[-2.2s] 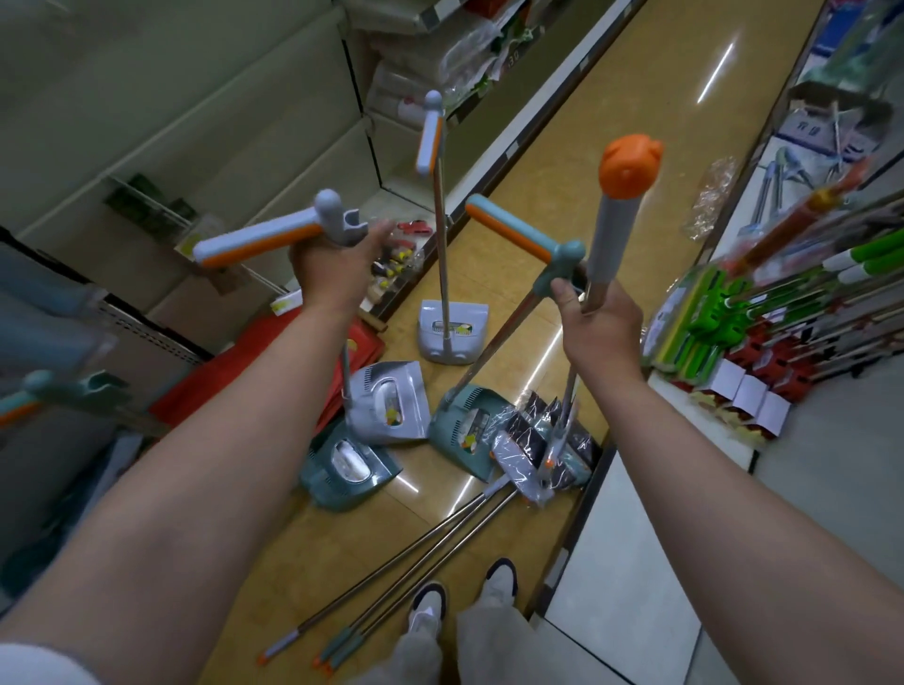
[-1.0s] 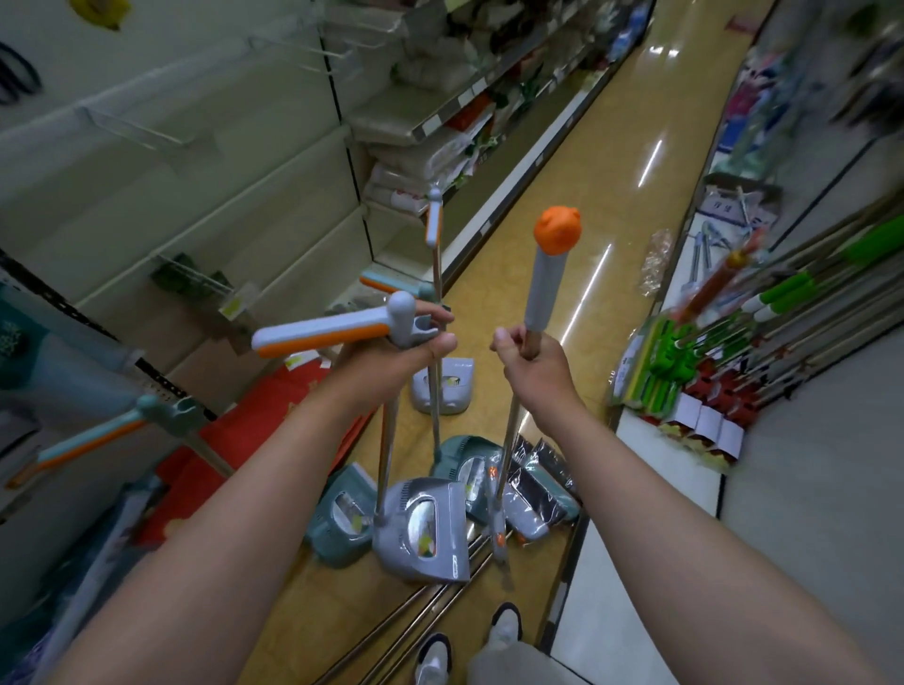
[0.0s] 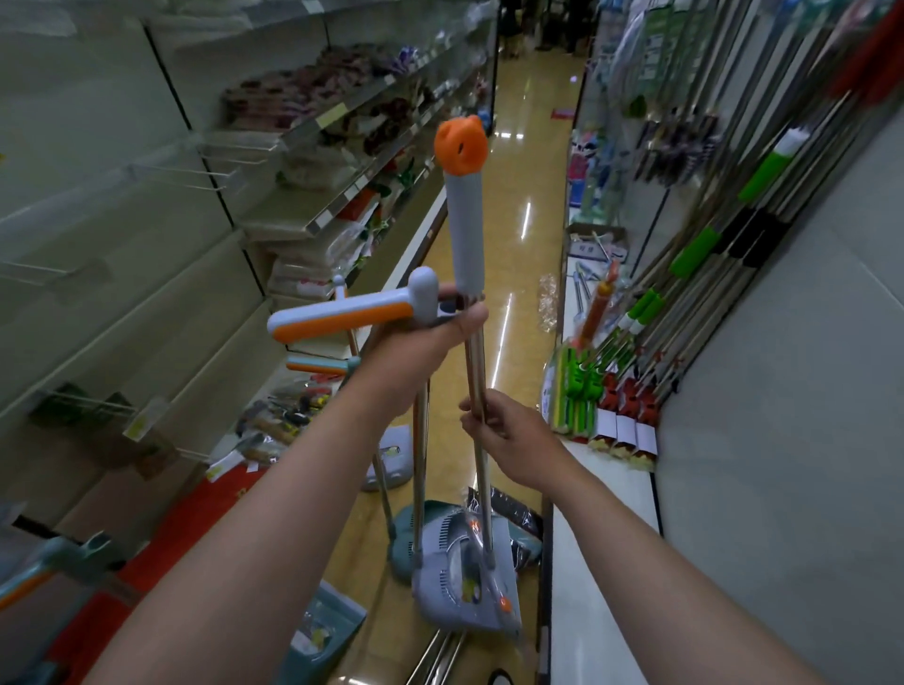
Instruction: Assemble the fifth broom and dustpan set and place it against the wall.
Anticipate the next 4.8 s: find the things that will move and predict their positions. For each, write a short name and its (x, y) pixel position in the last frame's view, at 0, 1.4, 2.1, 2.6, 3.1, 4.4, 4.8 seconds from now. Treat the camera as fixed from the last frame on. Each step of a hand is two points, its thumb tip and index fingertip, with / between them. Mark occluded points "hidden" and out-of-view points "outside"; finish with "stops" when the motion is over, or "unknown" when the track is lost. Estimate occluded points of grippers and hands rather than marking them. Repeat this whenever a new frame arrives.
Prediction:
lavender long-handled dustpan: (420, 452) (408, 408) (420, 428) (436, 440) (554, 471) outside outside
lavender broom with orange tip: (477, 388) (443, 321) (446, 348) (465, 356) (592, 417) outside outside
left hand: (484, 310)/(477, 293) (453, 281)/(462, 270) (479, 296)/(469, 288) (504, 312)/(496, 304) (645, 388)/(640, 380) outside outside
right hand: (463, 416)/(460, 406) (430, 353)/(432, 347) (437, 370)/(436, 343) (455, 388)/(462, 374) (562, 440)/(571, 426) outside outside

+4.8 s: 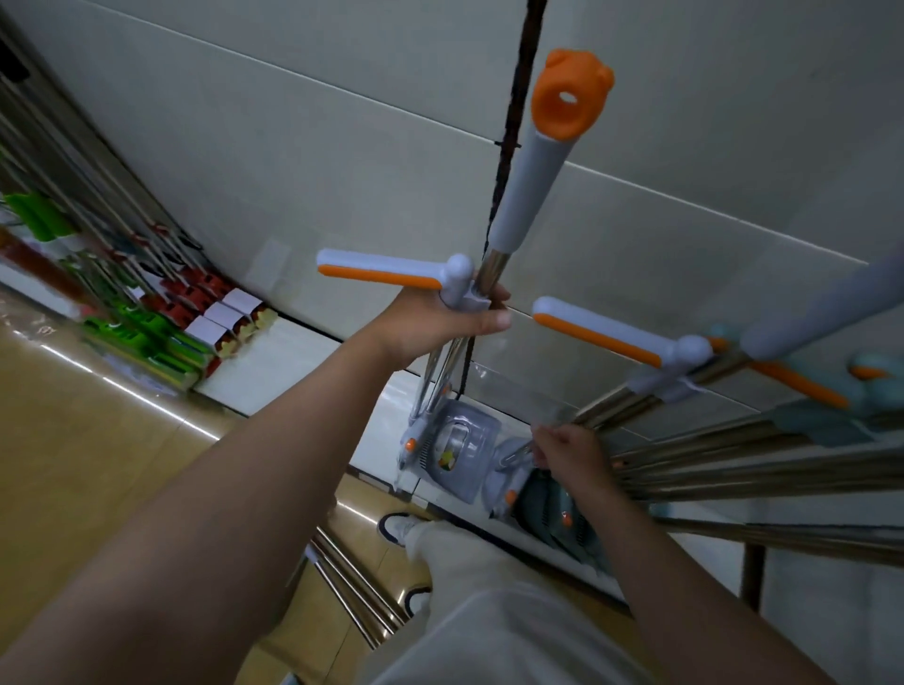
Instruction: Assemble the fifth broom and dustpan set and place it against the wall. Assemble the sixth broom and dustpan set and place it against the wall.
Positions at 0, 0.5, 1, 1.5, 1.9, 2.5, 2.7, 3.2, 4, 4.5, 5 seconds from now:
lavender long-handled dustpan: (431, 370) (443, 395) (477, 393) (528, 407) (525, 415) (548, 429) (535, 434) (548, 409) hidden hidden hidden
lavender broom with orange tip: (476, 304) (476, 310) (509, 297) (563, 319) (569, 321) (618, 365) (615, 367) (634, 365) hidden hidden hidden
assembled lavender broom and dustpan set: (643, 395) (645, 376) (691, 382) (719, 376) (714, 385) (690, 371) (670, 373) (668, 388) hidden hidden hidden
left hand: (504, 323)/(498, 303) (495, 340)/(484, 339) (530, 330)/(515, 330) (587, 352)/(570, 349) (591, 363)/(571, 363) (625, 406)/(626, 380) (598, 423)/(604, 393) (450, 432)/(442, 421) (205, 599)/(196, 601) (269, 603)/(264, 606) (335, 596)/(323, 602)
right hand: (535, 427)/(537, 456) (572, 398)/(593, 394) (615, 398)/(629, 396) (628, 393)/(645, 391) (624, 396)/(637, 397) (583, 410)/(602, 390) (568, 419)/(573, 415) (449, 457)/(446, 460) (262, 520)/(263, 510) (277, 543)/(274, 536) (323, 560)/(311, 554)

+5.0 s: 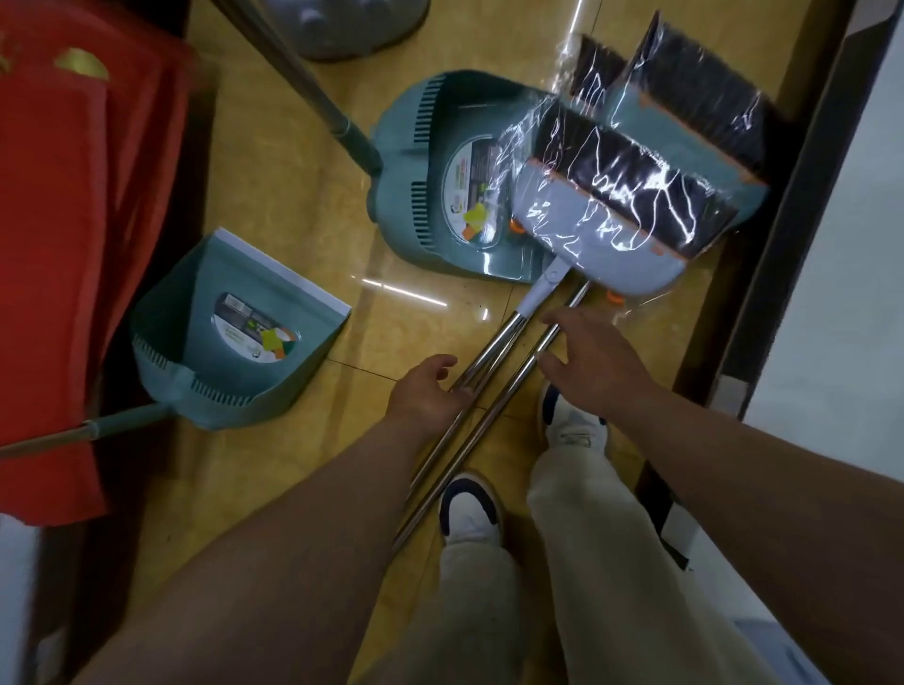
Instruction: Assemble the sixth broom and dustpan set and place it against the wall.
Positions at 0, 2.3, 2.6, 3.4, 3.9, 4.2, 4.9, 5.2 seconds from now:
lavender long-handled dustpan: (332, 21) (332, 21) (332, 21) outside outside hidden hidden hidden

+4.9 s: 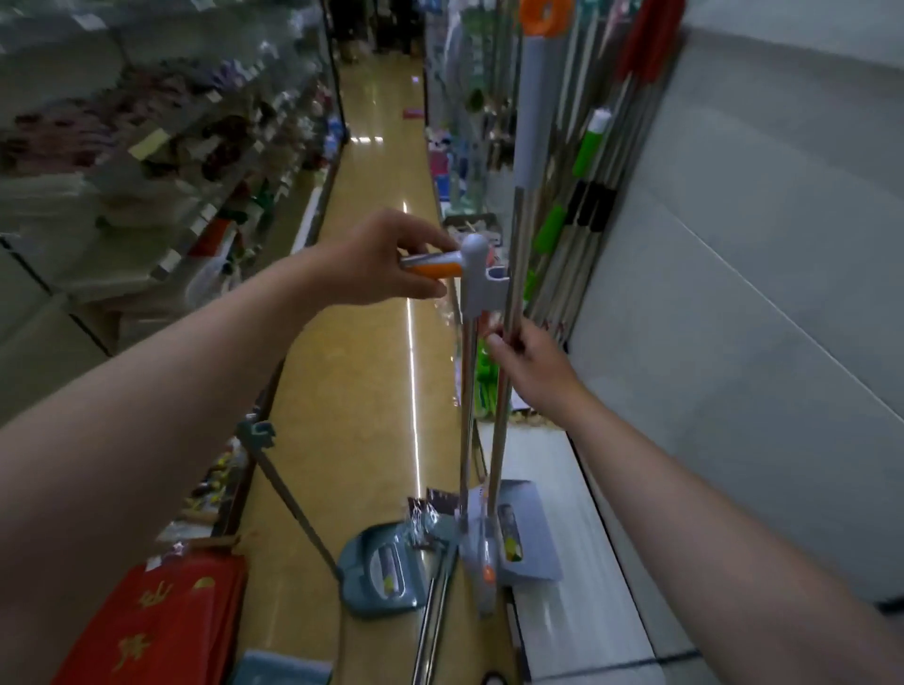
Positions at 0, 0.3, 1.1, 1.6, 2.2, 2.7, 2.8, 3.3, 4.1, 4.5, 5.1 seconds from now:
lavender broom with orange tip: (511, 325) (577, 375) (656, 449) (683, 444) (655, 445) (665, 450) (664, 449) (660, 444) (647, 454) (649, 457) (747, 513)
lavender long-handled dustpan: (468, 410) (523, 462) (592, 511) (596, 508) (582, 505) (590, 504) (590, 503) (589, 501) (589, 509) (597, 509) (667, 531)
left hand: (440, 290)/(459, 248) (518, 358)/(541, 326) (626, 429)/(634, 411) (644, 422)/(640, 408) (623, 410)/(626, 392) (633, 417)/(635, 395) (634, 418)/(638, 395) (629, 417)/(630, 394) (626, 424)/(632, 404) (642, 434)/(632, 414) (754, 481)/(729, 452)
right hand: (490, 339)/(488, 342) (561, 387)/(555, 374) (636, 431)/(631, 433) (623, 426)/(671, 413) (600, 428)/(635, 418) (616, 421)/(660, 417) (615, 422)/(662, 415) (613, 423)/(648, 415) (629, 477)/(631, 470) (632, 478)/(634, 469) (711, 525)/(720, 514)

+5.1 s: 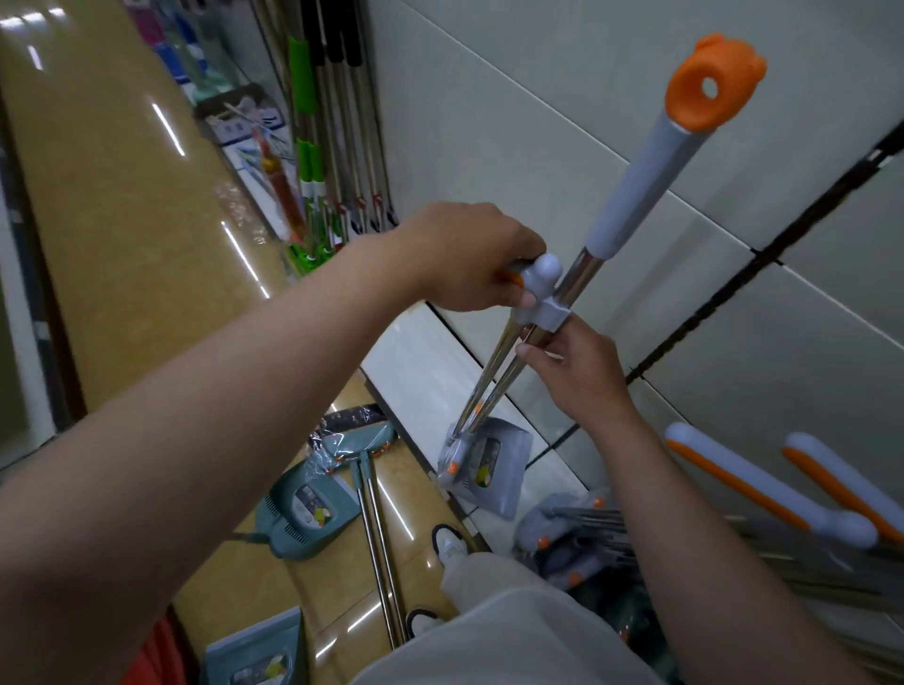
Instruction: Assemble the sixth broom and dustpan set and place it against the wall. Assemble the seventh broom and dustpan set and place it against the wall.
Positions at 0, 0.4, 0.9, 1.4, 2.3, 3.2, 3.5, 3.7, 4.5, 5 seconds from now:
lavender long-handled dustpan: (734, 544) (734, 544) (705, 531) (742, 556) (824, 604) (726, 535) (720, 528) (720, 531) (716, 527) (721, 550)
lavender broom with orange tip: hidden (870, 548) (854, 578) outside outside (875, 560) (871, 558) (880, 567) (894, 567) (810, 573)
lavender broom with orange tip: (548, 322) (620, 347) (639, 348) (677, 363) (847, 470) (726, 396) (688, 380) (706, 410) (708, 400) (679, 414)
lavender long-handled dustpan: (492, 370) (533, 394) (545, 389) (566, 403) (664, 472) (610, 440) (596, 427) (604, 436) (602, 436) (619, 423)
left hand: (536, 293)/(511, 273) (649, 347)/(580, 290) (659, 350)/(587, 292) (706, 379)/(633, 313) (890, 502)/(802, 401) (798, 419)/(725, 384) (723, 409)/(667, 360) (733, 435)/(663, 367) (731, 411)/(678, 362) (513, 360)/(526, 319)
right hand: (523, 347)/(528, 333) (548, 366)/(559, 351) (626, 528)/(634, 516) (652, 544)/(656, 529) (690, 560)/(686, 541) (632, 517)/(636, 500) (626, 519)/(634, 497) (616, 525)/(618, 496) (599, 516)/(595, 493) (504, 481)/(500, 482)

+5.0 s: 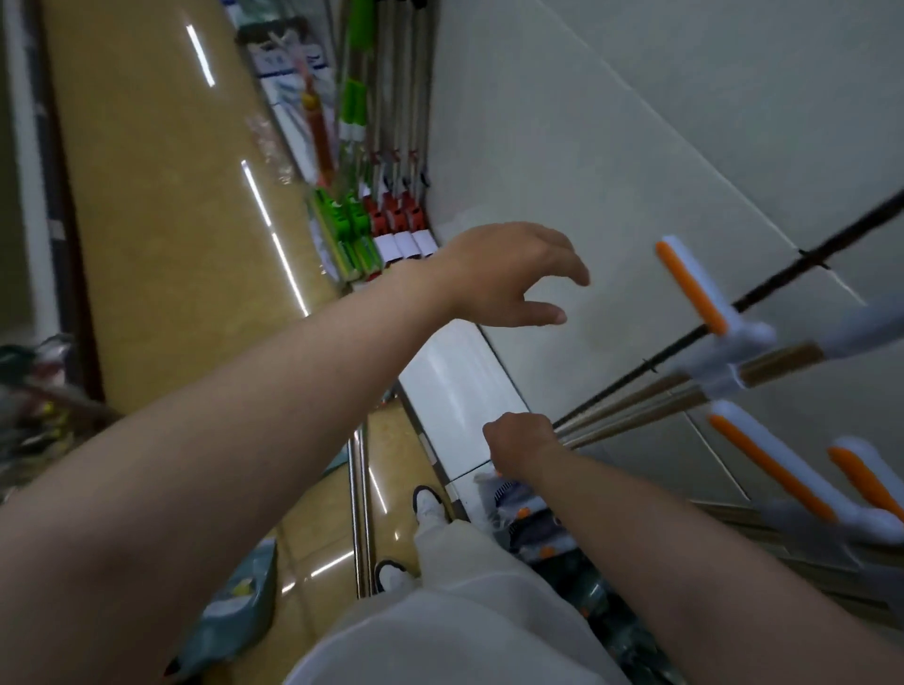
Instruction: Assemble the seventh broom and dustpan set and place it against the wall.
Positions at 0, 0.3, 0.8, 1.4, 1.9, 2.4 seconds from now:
left hand: (547, 313)/(564, 277) (378, 340)/(383, 316) (290, 413)/(288, 412) (339, 501)/(337, 501) (344, 520)/(341, 519) (335, 514)/(332, 514)
right hand: (503, 442)/(499, 443) (420, 402)/(427, 406) (355, 422)/(361, 419) (365, 479)/(371, 475) (355, 511)/(365, 511) (352, 512)/(355, 514)

